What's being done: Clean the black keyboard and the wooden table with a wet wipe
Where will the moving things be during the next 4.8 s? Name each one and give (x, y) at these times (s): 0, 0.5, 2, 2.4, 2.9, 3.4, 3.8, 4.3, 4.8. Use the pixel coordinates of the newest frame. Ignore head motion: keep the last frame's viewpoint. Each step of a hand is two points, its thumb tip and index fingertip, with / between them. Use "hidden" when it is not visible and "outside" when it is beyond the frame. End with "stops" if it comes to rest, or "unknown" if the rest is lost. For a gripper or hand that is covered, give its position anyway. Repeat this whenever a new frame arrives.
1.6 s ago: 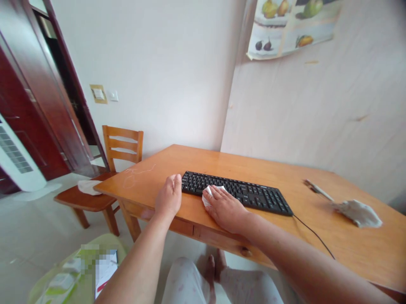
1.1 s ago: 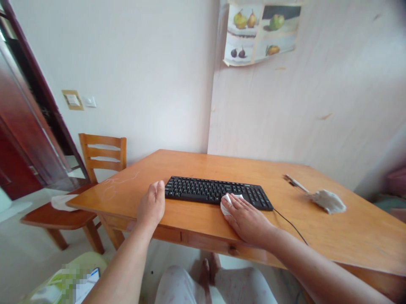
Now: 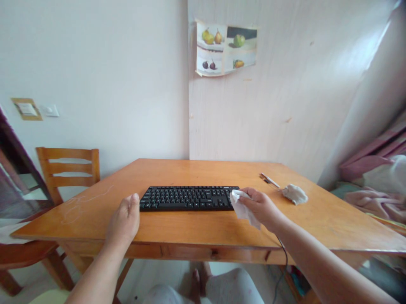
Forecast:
white wet wipe: (243, 206) (226, 196) (207, 203) (199, 187) (196, 204) (186, 189) (181, 207) (169, 190) (165, 211)
left hand: (136, 197)/(140, 201) (137, 197)/(140, 200) (139, 198)/(142, 202) (141, 199)/(143, 206) (141, 201)/(145, 208) (138, 204)/(145, 202) (139, 206)/(145, 201) (136, 207)/(142, 202) (136, 207)/(141, 202)
right hand: (239, 198)/(236, 197) (229, 194)/(227, 196) (214, 207)/(201, 205) (192, 191)/(190, 188) (199, 213)/(186, 208) (176, 194)/(175, 189) (182, 217)/(171, 211) (164, 191)/(162, 191) (166, 216)/(153, 215)

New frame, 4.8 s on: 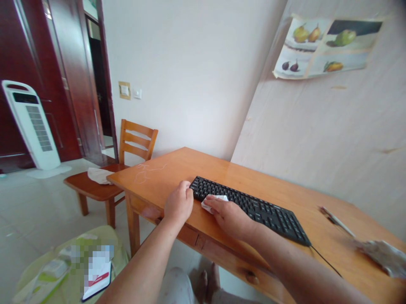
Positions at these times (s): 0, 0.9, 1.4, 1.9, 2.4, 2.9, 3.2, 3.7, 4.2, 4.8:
white wet wipe: (213, 203) (200, 196) (198, 180) (201, 197) (205, 178) (224, 188) (243, 194) (272, 205) (295, 202) (206, 187)
left hand: (188, 189)/(191, 185) (183, 186)/(185, 183) (181, 184)/(182, 181) (181, 182)/(182, 180) (193, 186)/(190, 180) (197, 187)/(191, 179) (197, 186)/(191, 180) (197, 185)/(190, 181) (197, 184)/(190, 181) (194, 183)/(190, 178)
right hand: (214, 209)/(201, 202) (207, 198)/(193, 194) (193, 184)/(187, 184) (202, 205)/(189, 204) (196, 179)/(193, 179) (215, 193)/(212, 186) (237, 201)/(232, 193) (269, 211)/(261, 202) (298, 206)/(287, 197) (198, 193)/(193, 187)

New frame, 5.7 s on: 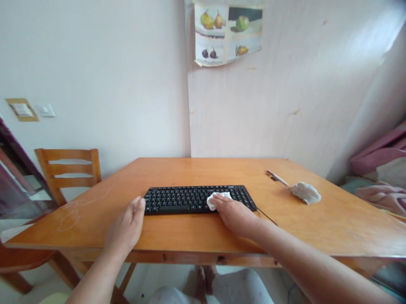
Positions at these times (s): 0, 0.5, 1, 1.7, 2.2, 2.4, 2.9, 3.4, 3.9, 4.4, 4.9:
white wet wipe: (218, 200) (230, 189) (217, 186) (224, 207) (220, 186) (222, 191) (229, 198) (227, 191) (234, 193) (237, 194) (224, 200)
right hand: (221, 209)/(210, 202) (235, 192)/(230, 193) (220, 189)/(217, 190) (228, 208)/(225, 212) (225, 188)/(222, 190) (227, 193)/(225, 196) (233, 200)/(229, 203) (232, 195)/(228, 198) (239, 196)/(232, 197) (231, 204)/(228, 193) (220, 215)/(216, 198)

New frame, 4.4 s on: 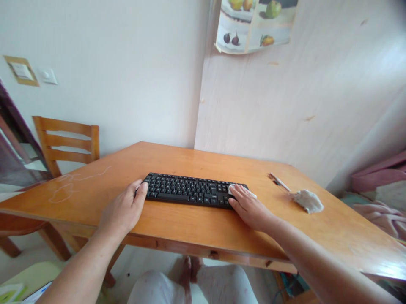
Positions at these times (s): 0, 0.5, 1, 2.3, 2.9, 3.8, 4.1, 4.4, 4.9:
white wet wipe: (238, 192) (225, 196) (219, 198) (195, 195) (178, 200) (173, 187) (163, 193) (153, 198) (156, 190)
right hand: (231, 201)/(228, 189) (219, 210)/(216, 192) (213, 204)/(209, 191) (190, 199)/(185, 189) (175, 200)/(170, 190) (164, 193)/(160, 185) (155, 195)/(149, 187) (148, 198)/(141, 191) (149, 193)/(142, 187)

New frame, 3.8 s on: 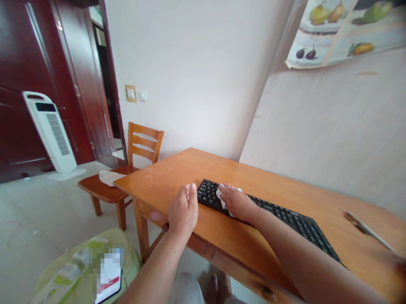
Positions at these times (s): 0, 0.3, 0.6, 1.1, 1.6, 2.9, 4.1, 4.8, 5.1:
white wet wipe: (226, 197) (218, 200) (210, 203) (212, 196) (204, 207) (211, 190) (218, 192) (221, 194) (206, 184)
left hand: (194, 187)/(195, 195) (192, 187)/(194, 191) (189, 188)/(189, 186) (184, 190)/(183, 183) (181, 190)/(180, 183) (189, 190)/(189, 185) (197, 189)/(194, 188) stops
right hand: (219, 201)/(214, 192) (212, 201)/(205, 192) (207, 202)/(199, 193) (207, 198)/(200, 189) (200, 204)/(191, 196) (206, 188)/(204, 185) (213, 192)/(212, 183) (216, 193)/(216, 184) (200, 187)/(199, 180)

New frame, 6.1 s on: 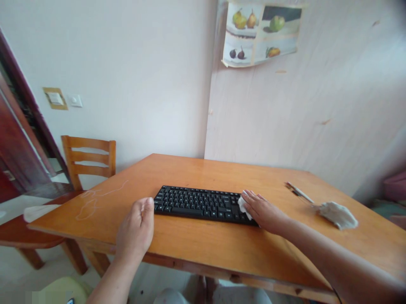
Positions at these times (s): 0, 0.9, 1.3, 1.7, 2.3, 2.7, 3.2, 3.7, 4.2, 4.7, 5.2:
white wet wipe: (247, 204) (165, 208) (186, 218) (203, 217) (142, 206) (151, 210) (167, 212) (176, 214) (191, 215) (184, 205) (181, 202)
left hand: (150, 202)/(151, 204) (145, 202)/(150, 205) (146, 202)/(149, 203) (208, 227)/(201, 201) (141, 211)/(147, 193) (149, 218)/(156, 201) (165, 221)/(173, 206) (173, 223)/(182, 209) (192, 224)/(198, 212) (186, 210)/(188, 201) (189, 202)/(186, 202)
right hand: (246, 206)/(239, 196) (159, 213)/(159, 200) (184, 214)/(174, 208) (195, 206)/(193, 207) (258, 191)/(254, 188) (259, 194)/(257, 198) (259, 196)/(257, 203) stops

